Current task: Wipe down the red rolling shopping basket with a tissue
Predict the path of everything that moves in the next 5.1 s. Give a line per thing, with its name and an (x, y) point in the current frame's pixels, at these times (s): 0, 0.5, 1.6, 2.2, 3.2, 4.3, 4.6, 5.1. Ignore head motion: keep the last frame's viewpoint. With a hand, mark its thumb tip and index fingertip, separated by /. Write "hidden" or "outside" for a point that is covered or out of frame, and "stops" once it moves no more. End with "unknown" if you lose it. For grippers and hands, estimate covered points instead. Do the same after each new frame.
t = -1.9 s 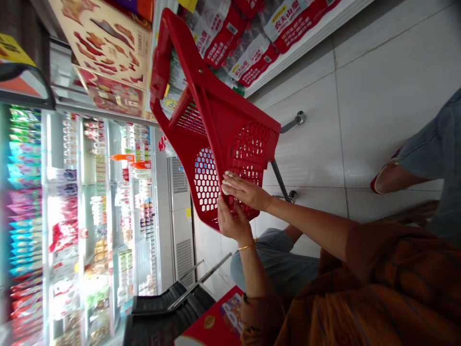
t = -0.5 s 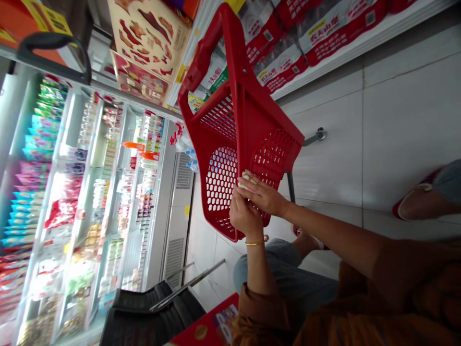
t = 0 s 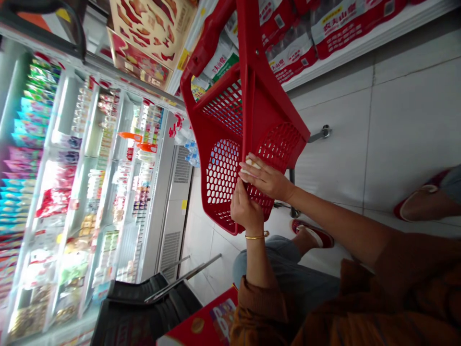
crumpled white tissue: (249, 163) (248, 145) (246, 156) (254, 178) (264, 183) (272, 187) (279, 190) (265, 176)
left hand: (244, 195)/(239, 177) (242, 201)/(238, 180) (240, 196)/(236, 182) (243, 193)/(237, 181) (244, 192)/(237, 181) (252, 190)/(237, 180) (258, 186)/(239, 178) (257, 186)/(237, 178)
right hand: (252, 182)/(238, 176) (252, 160)/(236, 153) (248, 172)/(233, 162) (256, 194)/(244, 185) (267, 195)/(255, 189) (276, 199)/(267, 192) (282, 200)/(273, 193) (263, 196)/(256, 185)

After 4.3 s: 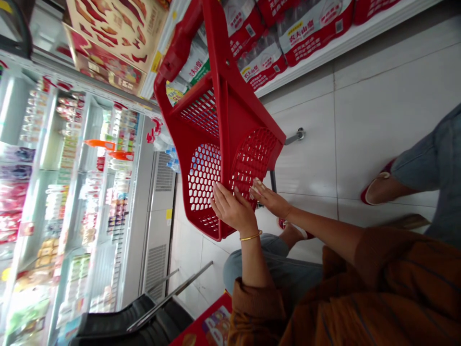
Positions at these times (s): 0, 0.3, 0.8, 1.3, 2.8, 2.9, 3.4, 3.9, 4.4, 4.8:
crumpled white tissue: (256, 185) (263, 188) (248, 175) (257, 184) (232, 167) (231, 166) (228, 157) (228, 153) (226, 161) (223, 147)
left hand: (236, 190)/(220, 181) (242, 186)/(222, 179) (240, 186)/(220, 180) (238, 186)/(219, 179) (234, 190)/(221, 181) (234, 191)/(221, 181) (231, 195)/(220, 184) (233, 192)/(216, 184) (226, 191)/(220, 176) (225, 194)/(220, 176)
right hand: (260, 197)/(251, 191) (267, 198)/(257, 192) (248, 195)/(240, 185) (262, 193)/(252, 183) (234, 187)/(220, 183) (233, 185)/(219, 182) (233, 170)/(216, 170) (233, 171)/(216, 167) (231, 177)/(216, 178) (228, 161)/(215, 164)

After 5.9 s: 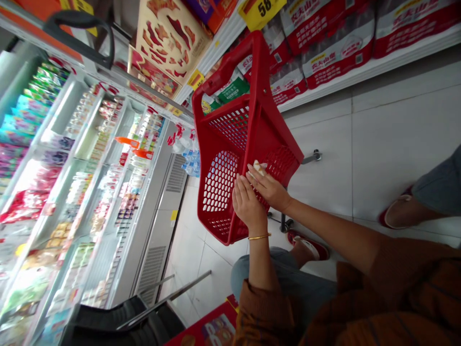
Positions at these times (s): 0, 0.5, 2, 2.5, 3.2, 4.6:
crumpled white tissue: (257, 169) (269, 182) (266, 160) (264, 174) (276, 185) (278, 186)
left hand: (250, 191)/(242, 176) (250, 191)/(241, 176) (255, 176)/(247, 160) (255, 174)/(245, 159) (261, 176)/(252, 160) (263, 176)/(255, 163)
right hand: (255, 186)/(246, 174) (270, 198)/(259, 191) (262, 170)/(259, 157) (264, 186)/(258, 175) (278, 192)/(272, 183) (281, 195)/(276, 184)

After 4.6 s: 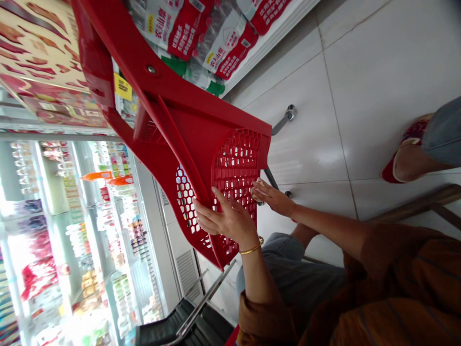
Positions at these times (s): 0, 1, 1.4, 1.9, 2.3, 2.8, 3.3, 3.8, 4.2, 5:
crumpled white tissue: (258, 189) (248, 184) (257, 182) (228, 184) (227, 182) (249, 184) (221, 179) (220, 179) (225, 182) (207, 200)
left hand: (230, 198)/(214, 188) (225, 196)/(196, 195) (224, 194)/(191, 200) (218, 199)/(190, 199) (218, 200)/(191, 199) (216, 204)/(192, 198) (215, 205)/(193, 199) (213, 205)/(193, 197) (213, 212)/(194, 200) (207, 225)/(197, 211)
right hand: (264, 197)/(253, 191) (253, 193)/(243, 187) (261, 192)/(251, 186) (231, 196)/(217, 189) (230, 198)/(215, 192) (255, 194)/(243, 191) (223, 199)/(209, 194) (224, 199)/(208, 195) (230, 198)/(213, 195) (221, 216)/(201, 218)

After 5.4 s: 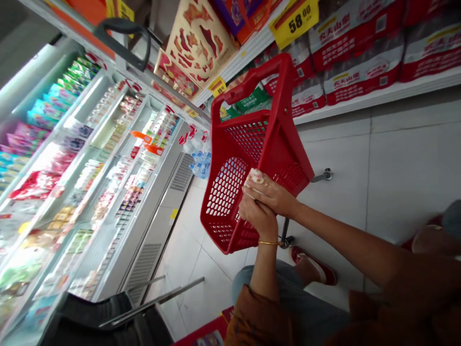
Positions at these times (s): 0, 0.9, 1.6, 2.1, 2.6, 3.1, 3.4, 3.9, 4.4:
crumpled white tissue: (254, 180) (265, 151) (268, 160) (273, 155) (281, 131) (267, 156) (275, 141) (288, 117) (271, 147)
left hand: (254, 200)/(248, 187) (263, 191)/(257, 180) (268, 188)/(257, 174) (272, 185)/(264, 171) (268, 180)/(264, 169) (263, 180)/(263, 170) (264, 179)/(263, 170) (264, 179)/(263, 170) (269, 173)/(267, 159)
right hand: (259, 199)/(247, 193) (275, 161)/(258, 162) (275, 175)/(257, 170) (281, 169)/(264, 168) (289, 146)/(269, 144) (276, 173)/(258, 170) (284, 156)/(266, 155) (295, 131)/(278, 129) (277, 164)/(262, 161)

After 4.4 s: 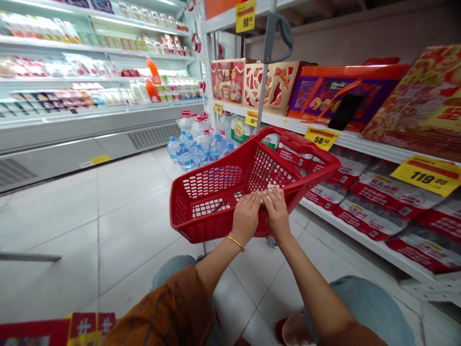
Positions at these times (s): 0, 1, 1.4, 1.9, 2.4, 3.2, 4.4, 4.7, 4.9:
crumpled white tissue: (272, 190) (282, 198) (274, 201) (257, 213) (292, 198) (266, 211) (263, 213) (258, 221) (258, 228)
left hand: (256, 205)/(262, 195) (248, 208)/(264, 197) (250, 207)/(264, 197) (253, 204)/(259, 194) (257, 204)/(271, 191) (263, 206)/(268, 189) (267, 208)/(266, 188) (267, 208)/(267, 189) unknown
right hand: (267, 203)/(260, 193) (272, 205)/(285, 194) (261, 209)/(273, 198) (250, 227)/(248, 213) (276, 205)/(288, 193) (253, 220)/(259, 208) (251, 220)/(254, 209) (249, 228)/(252, 216) (250, 236)/(253, 224)

